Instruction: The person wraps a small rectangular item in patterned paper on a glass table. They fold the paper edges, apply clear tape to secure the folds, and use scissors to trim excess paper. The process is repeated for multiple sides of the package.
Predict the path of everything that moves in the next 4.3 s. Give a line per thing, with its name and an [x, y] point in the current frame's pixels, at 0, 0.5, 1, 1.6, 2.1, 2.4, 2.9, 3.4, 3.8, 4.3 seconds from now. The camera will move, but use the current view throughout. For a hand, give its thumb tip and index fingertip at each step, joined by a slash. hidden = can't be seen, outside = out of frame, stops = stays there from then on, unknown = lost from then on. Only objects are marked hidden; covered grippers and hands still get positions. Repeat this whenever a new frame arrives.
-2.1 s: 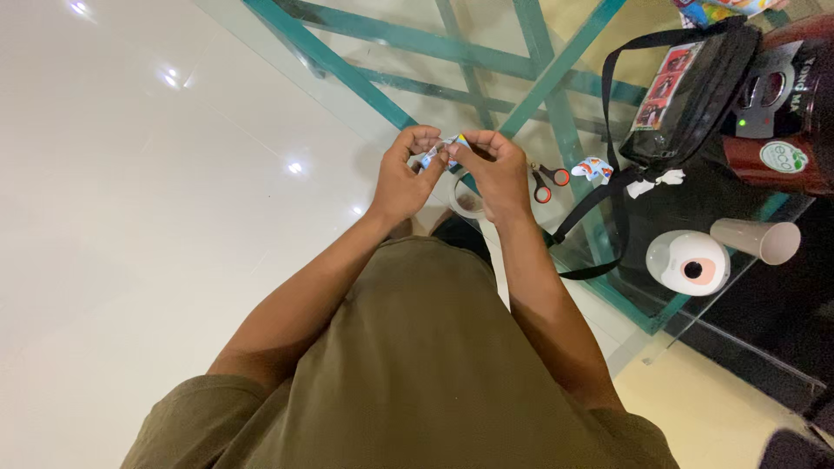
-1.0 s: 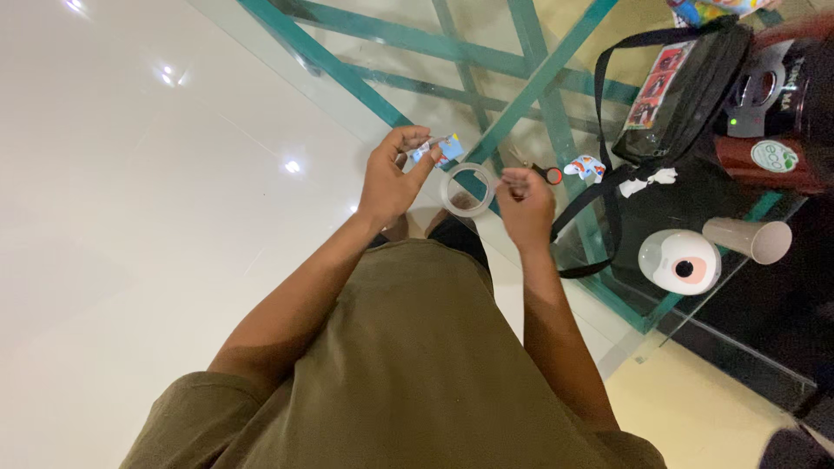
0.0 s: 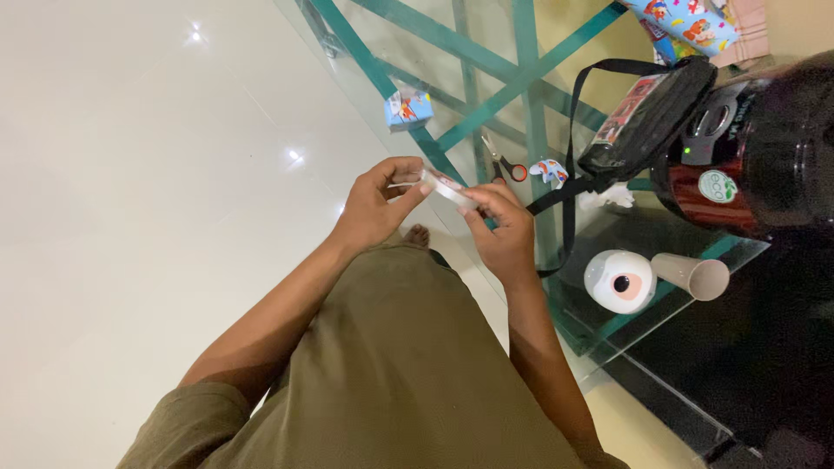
roll of clear tape: [447, 190] [444, 187] [448, 181] [439, 170] [444, 158] [456, 162] [467, 163] [466, 159] [461, 162] [458, 165]
black and red scissors: [502, 163] [502, 163] [502, 163] [488, 145] [506, 152] [493, 164] [504, 168] [431, 218] [429, 205] [426, 201]
left hand: [426, 188]/[421, 166] [416, 178]/[416, 178] [413, 177]/[415, 182] [402, 166]/[408, 171] [401, 156]/[413, 158] [405, 159]/[418, 165] [411, 165]/[420, 167] [414, 158]/[424, 158] [414, 158]/[422, 161] [420, 158]/[428, 160]
right hand: [464, 208]/[465, 193] [456, 216]/[456, 194] [462, 197]/[462, 190] [489, 166]/[502, 154] [499, 168]/[507, 152] [477, 174]/[493, 145] [492, 174]/[511, 142] [430, 241]/[409, 224] [430, 216]/[413, 206] [430, 208]/[419, 206]

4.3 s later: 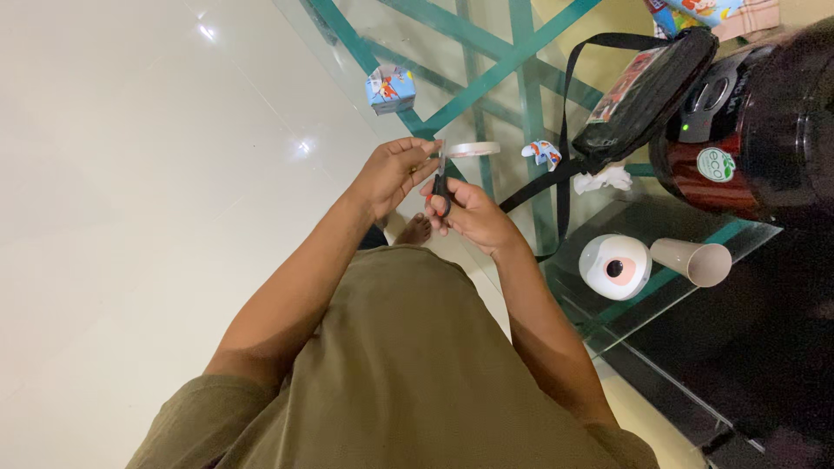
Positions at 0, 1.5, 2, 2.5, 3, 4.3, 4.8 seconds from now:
small box wrapped in blue patterned paper: [390, 90] [390, 90] [390, 90] [390, 90] [405, 105] [395, 111] [396, 111]
black and red scissors: [440, 184] [465, 207] stops
small piece of clear tape: hidden [434, 150] [431, 153] [438, 148] [443, 118] hidden hidden
left hand: [427, 147]/[434, 150] [428, 144]/[431, 151] [422, 155]/[431, 158] [425, 156]/[434, 153] [406, 128]/[393, 114] [413, 126]/[408, 102] [416, 120]/[408, 102]
right hand: [435, 198]/[424, 196] [472, 191]/[470, 177] [469, 166]/[467, 158] [448, 153]/[445, 152] [448, 116]/[449, 114] [424, 110]/[430, 109] [424, 111]/[430, 109]

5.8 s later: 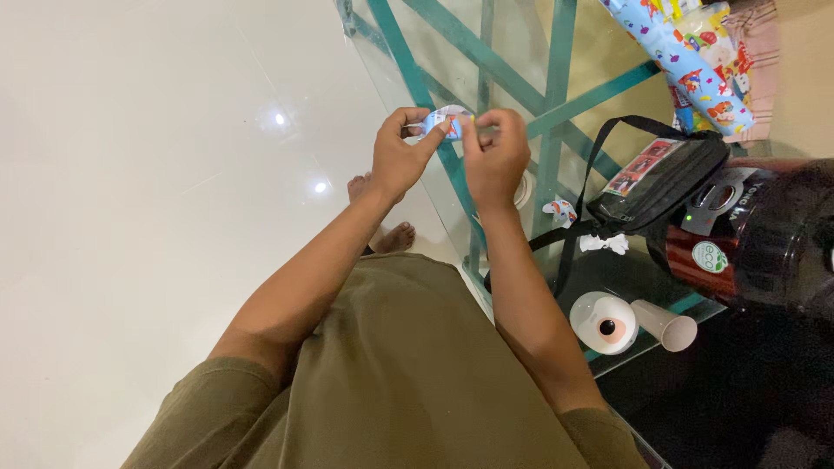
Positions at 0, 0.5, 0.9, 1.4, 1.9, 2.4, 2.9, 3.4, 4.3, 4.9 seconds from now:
small box wrapped in blue patterned paper: [446, 124] [445, 128] [443, 141] [449, 146] [451, 148] [455, 142] [461, 141] [455, 136] stops
small piece of clear tape: [464, 121] [455, 148] hidden hidden hidden hidden hidden hidden hidden hidden
left hand: [445, 128]/[432, 117] [442, 127]/[431, 119] [441, 140]/[444, 126] [448, 159]/[453, 136] [447, 156]/[449, 140] [441, 153]/[448, 142] [449, 149]/[456, 140] [450, 149]/[461, 138] [453, 147]/[458, 141] [452, 145]/[452, 131]
right hand: [463, 120]/[482, 121] [462, 143]/[483, 108] [457, 139]/[457, 131] [470, 144]/[465, 134] [466, 155]/[463, 146] [463, 169]/[456, 149] [466, 157]/[468, 141] [468, 127]/[459, 127] [461, 138]/[459, 121] [467, 129]/[462, 114]

